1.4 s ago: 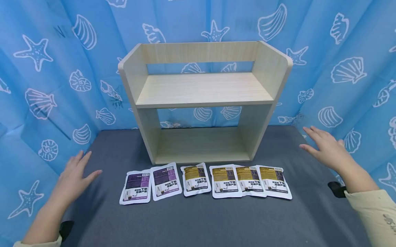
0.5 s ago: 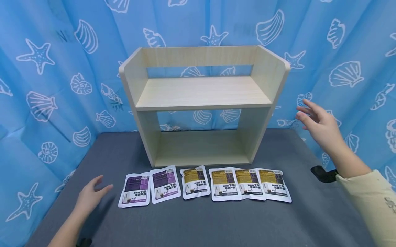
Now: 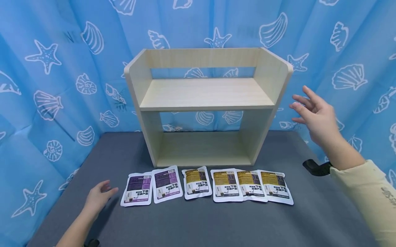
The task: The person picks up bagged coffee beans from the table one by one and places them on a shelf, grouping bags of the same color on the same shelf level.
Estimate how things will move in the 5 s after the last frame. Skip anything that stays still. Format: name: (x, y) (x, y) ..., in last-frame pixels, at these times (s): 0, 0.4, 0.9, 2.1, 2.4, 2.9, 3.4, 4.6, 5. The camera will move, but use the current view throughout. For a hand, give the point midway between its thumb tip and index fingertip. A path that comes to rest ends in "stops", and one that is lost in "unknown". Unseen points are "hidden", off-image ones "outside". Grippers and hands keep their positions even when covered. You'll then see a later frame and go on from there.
purple and white coffee bag: (137, 189) (137, 189) (137, 189) (137, 186) (135, 185) (137, 183) (141, 178) (152, 167) (156, 164)
left hand: (116, 185) (118, 186) (125, 186) (130, 185) (128, 184) (127, 183) (131, 177) (141, 165) (145, 161)
right hand: (302, 94) (296, 86) (286, 75) (282, 78) (282, 79) stops

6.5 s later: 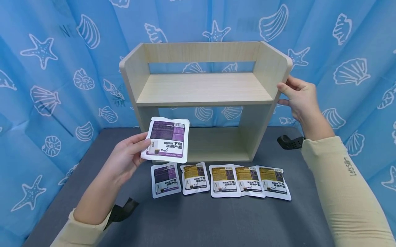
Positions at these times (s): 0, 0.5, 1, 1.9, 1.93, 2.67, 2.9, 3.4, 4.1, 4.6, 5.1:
purple and white coffee bag: (166, 139) (175, 137) (179, 132) (188, 117) (188, 117) (199, 111) (205, 109) (216, 101) (223, 94) (222, 91) (223, 86)
left hand: (154, 135) (164, 132) (167, 127) (174, 113) (175, 113) (186, 108) (191, 106) (203, 97) (210, 89) (211, 90) (215, 87)

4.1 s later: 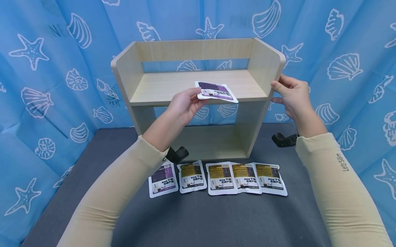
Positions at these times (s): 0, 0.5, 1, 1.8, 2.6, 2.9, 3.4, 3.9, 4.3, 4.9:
purple and white coffee bag: (216, 92) (216, 89) (217, 84) stops
left hand: (203, 87) (205, 88) (209, 85) (209, 87) (205, 83) (201, 83) (193, 85) (189, 91) (186, 97) (177, 107)

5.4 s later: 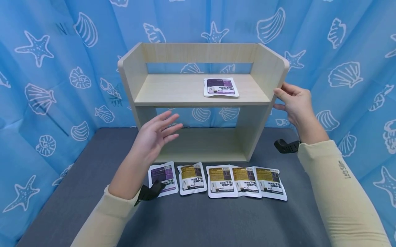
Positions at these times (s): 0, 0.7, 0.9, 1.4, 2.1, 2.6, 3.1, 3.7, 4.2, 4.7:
left hand: (173, 114) (169, 122) (168, 126) (165, 135) (159, 146) (157, 152) (150, 158) (146, 164) (144, 169) (144, 173)

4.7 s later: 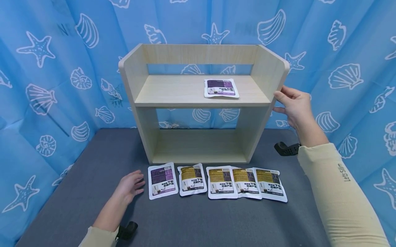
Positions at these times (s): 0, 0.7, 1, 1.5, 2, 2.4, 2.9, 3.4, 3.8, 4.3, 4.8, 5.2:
purple and white coffee bag: (163, 180) (163, 180) (163, 180) (165, 179) (164, 178) (162, 173) (160, 169) (159, 165) (161, 164) (159, 159) (158, 152) (162, 143)
left hand: (144, 173) (147, 176) (151, 176) (158, 173) (156, 175) (153, 170) (150, 165) (149, 160) (151, 158) (147, 154) (146, 145) (150, 136)
right hand: (279, 87) (278, 87) (278, 87) (279, 87) (278, 87) (278, 87) (278, 87) (278, 87) (278, 87) (279, 84) (282, 73) (281, 74)

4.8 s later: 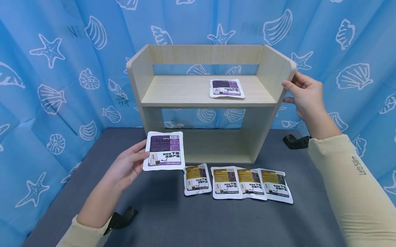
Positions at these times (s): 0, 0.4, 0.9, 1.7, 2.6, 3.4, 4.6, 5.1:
purple and white coffee bag: (165, 151) (168, 142) (173, 133) (173, 120) (176, 108) (178, 97) (179, 86) (179, 86)
left hand: (152, 144) (156, 135) (160, 126) (160, 113) (164, 103) (166, 91) (167, 82) (167, 80)

